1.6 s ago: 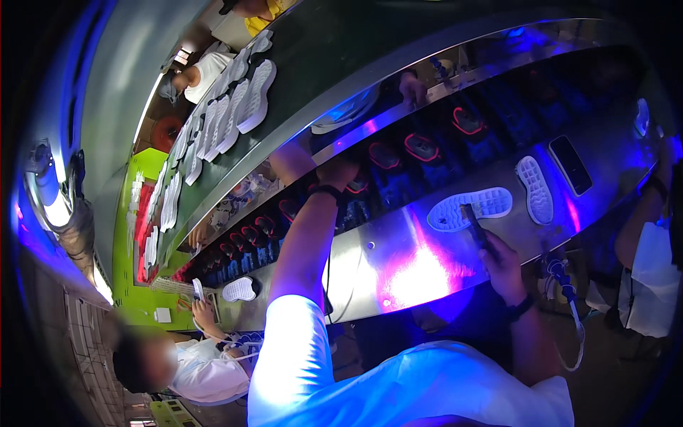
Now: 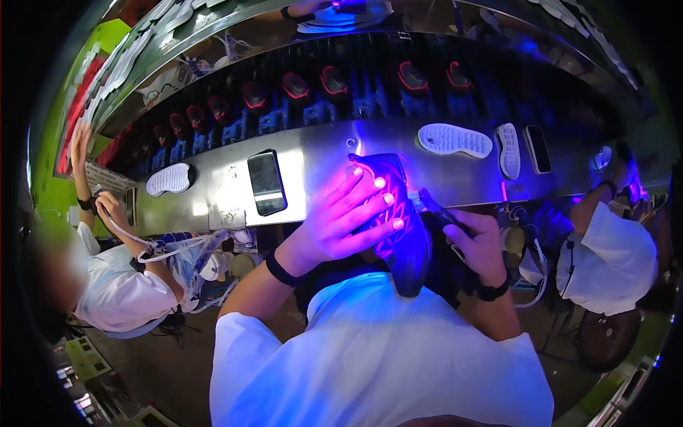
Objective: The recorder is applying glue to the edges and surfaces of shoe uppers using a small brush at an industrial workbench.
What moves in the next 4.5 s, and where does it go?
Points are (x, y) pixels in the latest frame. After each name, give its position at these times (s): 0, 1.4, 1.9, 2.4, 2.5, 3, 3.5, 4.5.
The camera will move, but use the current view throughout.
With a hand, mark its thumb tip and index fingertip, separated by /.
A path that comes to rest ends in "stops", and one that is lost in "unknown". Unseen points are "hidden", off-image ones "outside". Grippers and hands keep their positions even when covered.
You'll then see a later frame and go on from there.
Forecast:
small glue brush: (440, 211) (435, 236) (452, 213) (446, 190) (441, 186) (429, 211) (449, 217) (445, 196)
black shoe upper with red laces: (393, 219) (375, 213) (387, 208) (393, 207) (391, 205) (380, 214) (405, 198) (372, 198)
left hand: (379, 227)/(400, 222) (353, 213)/(367, 184) (370, 219)/(373, 185) (390, 247)/(394, 196) (389, 248)/(396, 201) (382, 230)/(385, 208) (407, 209)/(402, 199) (353, 180)/(368, 183)
right hand: (445, 229)/(442, 213) (437, 251)/(429, 242) (457, 229)/(457, 213) (447, 208)/(445, 192) (444, 202)/(442, 188) (433, 227)/(432, 210) (457, 233)/(453, 220) (456, 215)/(452, 190)

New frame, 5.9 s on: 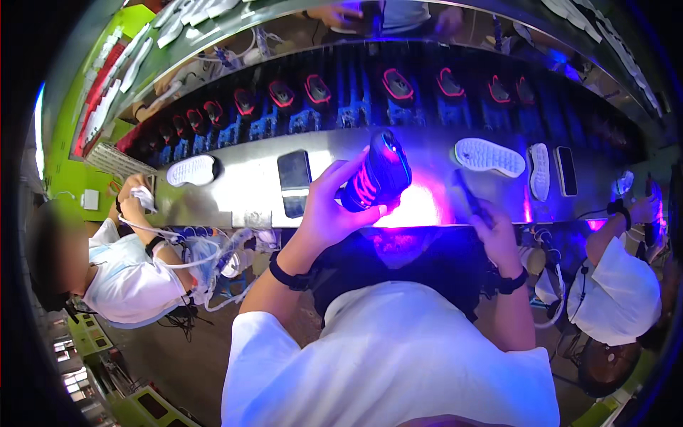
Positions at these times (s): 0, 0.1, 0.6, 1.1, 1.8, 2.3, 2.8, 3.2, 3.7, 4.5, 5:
small glue brush: (470, 197) (489, 177) (492, 175) (486, 178) (488, 197) (477, 214) (486, 228) (483, 235) (479, 250) (494, 227) (486, 207)
black shoe upper with red laces: (378, 176) (380, 160) (348, 85) stops
black shoe upper with red laces: (449, 84) (449, 84) (449, 84) (460, 89) (461, 210) (448, 257) (455, 230) (450, 220) (447, 224) (446, 222) (440, 215)
left hand: (383, 209)/(364, 155) (381, 176)/(369, 142) (353, 67)/(342, 66) (438, 71)/(431, 64) (432, 213)/(430, 178) (421, 249)/(444, 249) (431, 234)/(454, 230) (424, 226)/(445, 211) (411, 225)/(436, 199) (423, 244)/(432, 208) (434, 254)/(437, 221)
right hand: (472, 219)/(473, 202) (485, 203)/(486, 188) (489, 195)/(491, 181) (480, 198)/(486, 183) (488, 215)/(491, 194) (482, 236)/(485, 216) (489, 244)/(488, 229) (485, 250)/(484, 235) (480, 263)/(476, 249) (494, 247)/(498, 229) (488, 222)/(485, 205)

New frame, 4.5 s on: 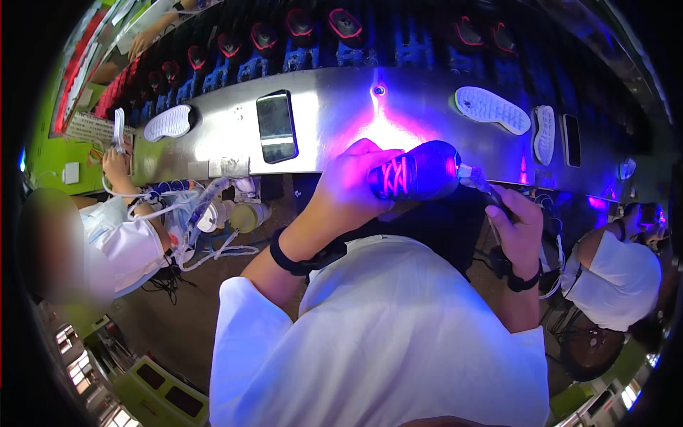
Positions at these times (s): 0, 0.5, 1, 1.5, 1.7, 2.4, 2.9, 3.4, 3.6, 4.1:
small glue brush: (482, 186) (472, 159) (471, 200) (478, 213) (477, 205) (490, 184) (489, 171) (462, 156) (457, 169) (507, 191)
black shoe upper with red laces: (416, 173) (410, 165) (430, 180) (422, 161) (411, 151) (422, 173) (423, 171) (403, 163) (379, 138) (426, 163)
left hand: (390, 201)/(402, 156) (403, 213)/(408, 172) (428, 198)/(429, 182) (427, 176)/(424, 156) (418, 164)/(411, 145) (398, 149)/(417, 158) (401, 158)/(444, 201) (377, 148)/(409, 154) (389, 163)/(372, 111) (411, 170)/(447, 173)
right hand: (482, 211)/(487, 188) (475, 179)/(472, 157) (474, 217)/(474, 197) (481, 228)/(480, 209) (482, 225)/(481, 204) (501, 208)/(502, 181) (493, 190)/(493, 164) (463, 180)/(464, 157) (459, 187)/(462, 164) (508, 215)/(514, 183)

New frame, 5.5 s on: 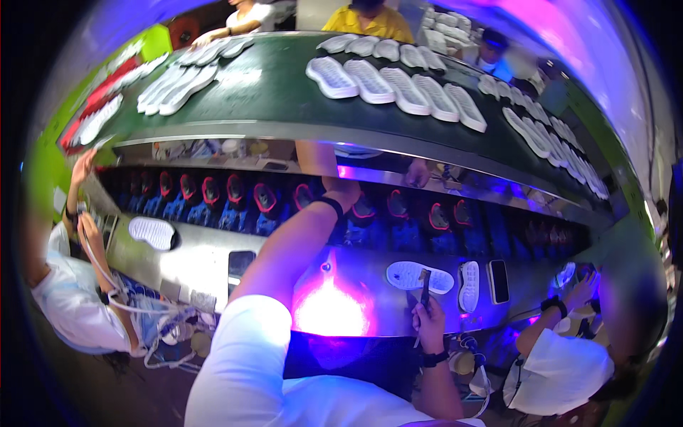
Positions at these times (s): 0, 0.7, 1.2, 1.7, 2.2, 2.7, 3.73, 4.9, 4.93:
small glue brush: (425, 290) (415, 292) (413, 289) (416, 304) (405, 326) (407, 349) (404, 356) (416, 322) (415, 323)
black shoe upper with red laces: (334, 201) hidden hidden (289, 210) stops
black shoe upper with red laces: (397, 204) (397, 204) (374, 229) (369, 313) (358, 369) (379, 358) (361, 341) (382, 334) (381, 334)
left hand: (338, 175)/(332, 169) (355, 181)/(343, 174) (371, 211)/(353, 209) (343, 321)/(335, 301) (345, 356)/(360, 357) (352, 352)/(373, 353) (339, 333)/(356, 314) (371, 361)/(379, 327) (372, 360)/(381, 325)
right hand: (413, 304)/(415, 295) (409, 307)/(413, 296) (406, 303)/(408, 296) (413, 319)/(415, 306) (407, 342)/(410, 324) (407, 365)/(406, 350) (402, 370)/(399, 358) (416, 333)/(415, 318) (416, 334)/(414, 319)

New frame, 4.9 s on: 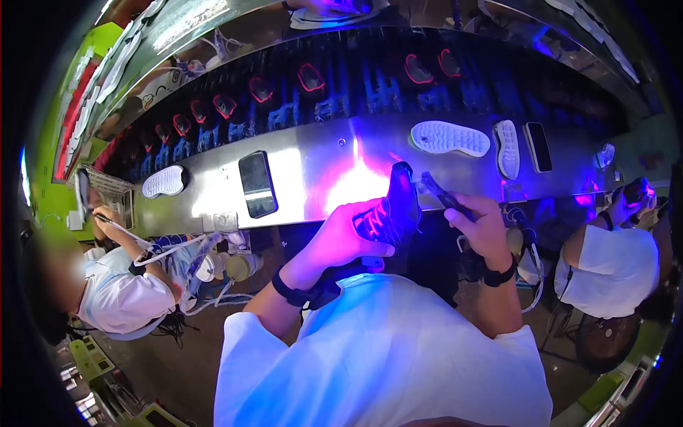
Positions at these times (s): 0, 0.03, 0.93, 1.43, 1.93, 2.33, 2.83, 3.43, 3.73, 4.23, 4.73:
small glue brush: (445, 197) (444, 198) (428, 219) (455, 220) (460, 219) (439, 192) (420, 194) (451, 209) (474, 155) (470, 160) (470, 160)
black shoe upper with red laces: (391, 211) (389, 210) (375, 215) (393, 198) (387, 198) (373, 206) (365, 205) (393, 200) (399, 198) (418, 216) (408, 211)
left hand: (391, 254)/(397, 206) (392, 252)/(399, 204) (369, 222)/(373, 212) (399, 201)/(392, 190) (376, 185)/(386, 191) (347, 192)/(370, 197) (341, 196)/(373, 207) (378, 200)/(414, 214) (355, 190)/(389, 184) (380, 202)/(412, 200) (373, 196)/(407, 197)
right hand: (447, 212)/(443, 193) (447, 213)/(443, 194) (429, 233)/(427, 217) (458, 237)/(453, 219) (466, 240)/(465, 220) (447, 213)/(445, 189) (434, 211)/(430, 186) (450, 221)/(449, 205) (476, 174)/(481, 154) (456, 252)/(465, 261) (447, 250)/(457, 257)

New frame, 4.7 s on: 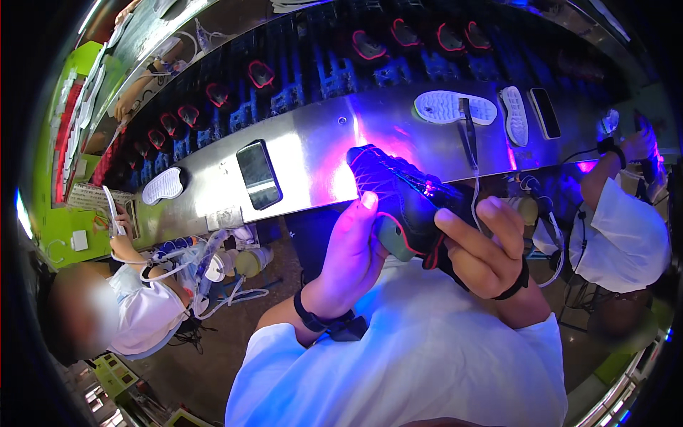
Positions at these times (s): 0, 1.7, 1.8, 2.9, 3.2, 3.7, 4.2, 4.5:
small glue brush: (468, 128) (468, 128) (468, 128) (473, 122) (478, 121) (508, 167) (475, 165) (452, 158)
black shoe upper with red laces: (403, 203) (427, 197) (427, 197) (404, 172) (396, 174) (413, 159) (397, 161) (396, 173)
left hand: (364, 189)/(402, 183) (382, 186)/(412, 178) (383, 187)/(411, 178) (356, 165)/(386, 155) (354, 161)/(381, 153) (403, 152)/(398, 137) (379, 153)/(387, 146) (366, 159)/(389, 155)
right hand: (450, 245)/(461, 253) (473, 229)/(475, 217) (474, 228)/(475, 217) (481, 142)/(490, 122) (474, 138)/(478, 122) (515, 193)/(509, 159) (498, 194)/(487, 159) (486, 184)/(471, 149)

